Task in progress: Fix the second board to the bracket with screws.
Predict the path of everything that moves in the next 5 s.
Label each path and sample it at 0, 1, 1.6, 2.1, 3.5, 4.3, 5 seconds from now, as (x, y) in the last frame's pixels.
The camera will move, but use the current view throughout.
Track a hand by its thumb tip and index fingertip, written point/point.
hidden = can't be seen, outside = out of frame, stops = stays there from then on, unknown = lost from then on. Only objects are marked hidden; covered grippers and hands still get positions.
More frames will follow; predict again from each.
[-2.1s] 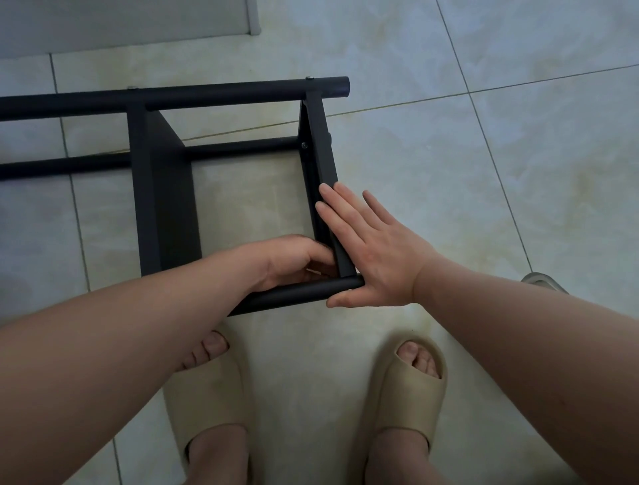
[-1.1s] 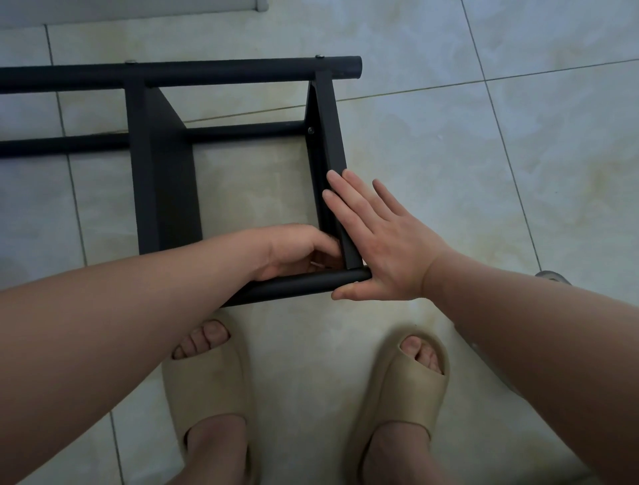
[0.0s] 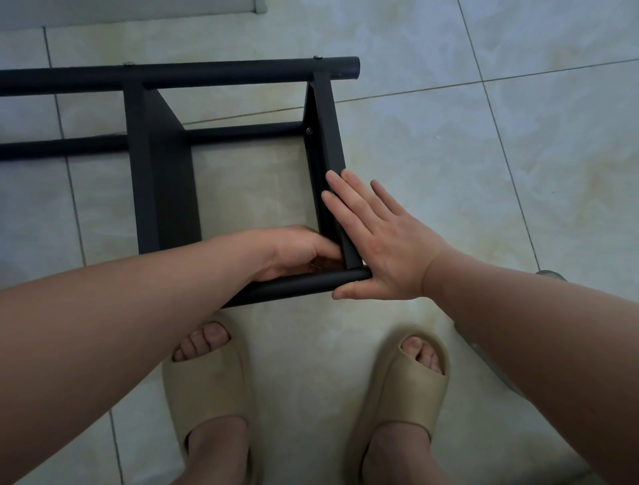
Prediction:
left hand: (345, 265)/(355, 271) (339, 264)/(354, 258) (337, 265)/(352, 254) (335, 266)/(353, 262) (331, 267)/(344, 259) (339, 262)/(350, 263) (338, 261)/(350, 257)

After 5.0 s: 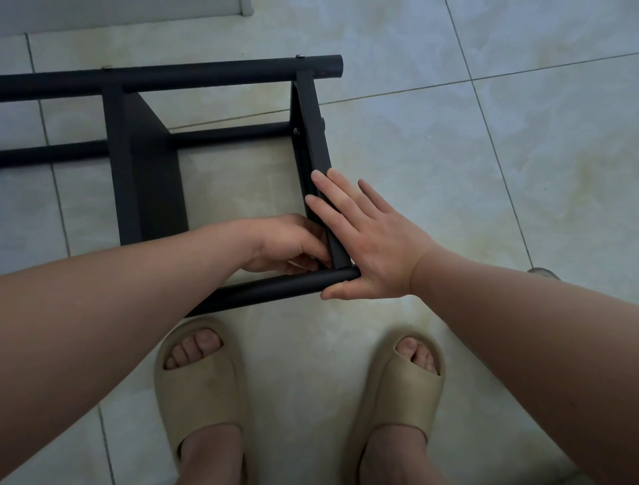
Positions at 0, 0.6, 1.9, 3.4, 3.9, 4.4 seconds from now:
black metal shelf rack: (146, 176) (146, 176) (146, 176) (146, 176) (126, 199) (49, 300)
left hand: (329, 264)/(341, 260) (327, 266)/(338, 263) (337, 265)/(347, 258) (317, 266)/(340, 255) (245, 327)/(218, 314) (186, 220)/(201, 194)
right hand: (317, 288)/(315, 193) (317, 289)/(315, 192) (316, 288)/(314, 192) (317, 288)/(315, 194) (327, 289)/(315, 201) (362, 292)/(377, 143)

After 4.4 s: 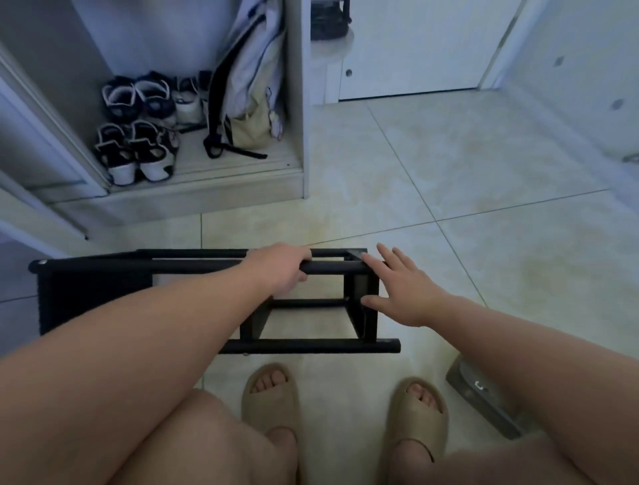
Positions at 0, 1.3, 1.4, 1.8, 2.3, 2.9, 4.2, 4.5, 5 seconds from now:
black metal shelf rack: (255, 303) (253, 267) (253, 267) (253, 267) (253, 267) (253, 267) (251, 257) stops
silver screw: hidden hidden hidden hidden (498, 415) hidden (375, 279) (372, 278) (368, 280)
left hand: (306, 272)/(309, 267) (379, 275)/(366, 240) (405, 289)/(392, 251) (497, 328)/(478, 293) (470, 363)/(462, 360) (477, 354)/(460, 352) (358, 258)/(353, 277) (358, 263)/(352, 279) (363, 263)/(358, 283)
right hand: (362, 297)/(364, 250) (423, 277)/(432, 240) (454, 295)/(464, 257) (519, 354)/(522, 327) (497, 401)/(487, 389) (514, 380)/(508, 382) (390, 282)/(387, 281) (385, 285)/(381, 285) (376, 283)/(374, 283)

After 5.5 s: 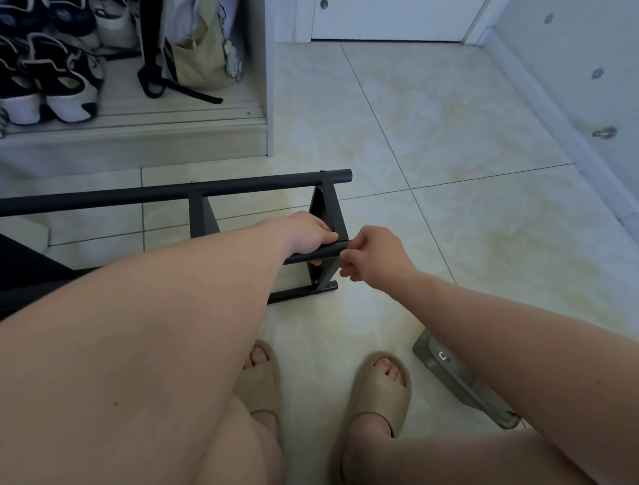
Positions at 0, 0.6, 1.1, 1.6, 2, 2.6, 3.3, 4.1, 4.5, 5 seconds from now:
black metal shelf rack: (205, 226) (206, 232) (210, 258) (210, 258) (210, 258) (210, 258) (210, 258) (211, 237) (204, 248) (203, 248)
small metal nut: (447, 326) (447, 326) (447, 326) (447, 326) (447, 327) (448, 330) (416, 250) hidden hidden hidden
left hand: (336, 236)/(335, 250) (340, 231)/(327, 230) (441, 293)/(439, 256) (438, 339)/(425, 318) (441, 336)/(440, 332) (442, 329)/(429, 321) (384, 197)/(418, 249) (295, 233)/(308, 229) (312, 262)/(317, 264) (313, 274)/(326, 281)
right hand: (349, 254)/(353, 255) (349, 256)/(370, 260) (463, 330)/(472, 292) (447, 344)/(452, 323) (439, 335)/(437, 323) (444, 333)/(446, 334) (421, 257)/(409, 248) (346, 244)/(350, 235) (340, 283)/(358, 281) (335, 300)/(326, 220)

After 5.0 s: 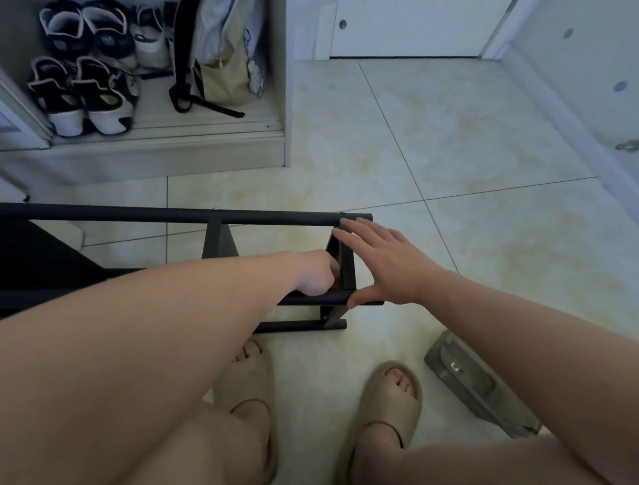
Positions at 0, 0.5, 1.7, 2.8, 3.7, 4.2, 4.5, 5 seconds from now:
left hand: (324, 278)/(336, 286) (327, 278)/(331, 284) (337, 288)/(342, 292) (336, 288)/(341, 299) stops
right hand: (344, 304)/(337, 227) (339, 296)/(333, 224) stops

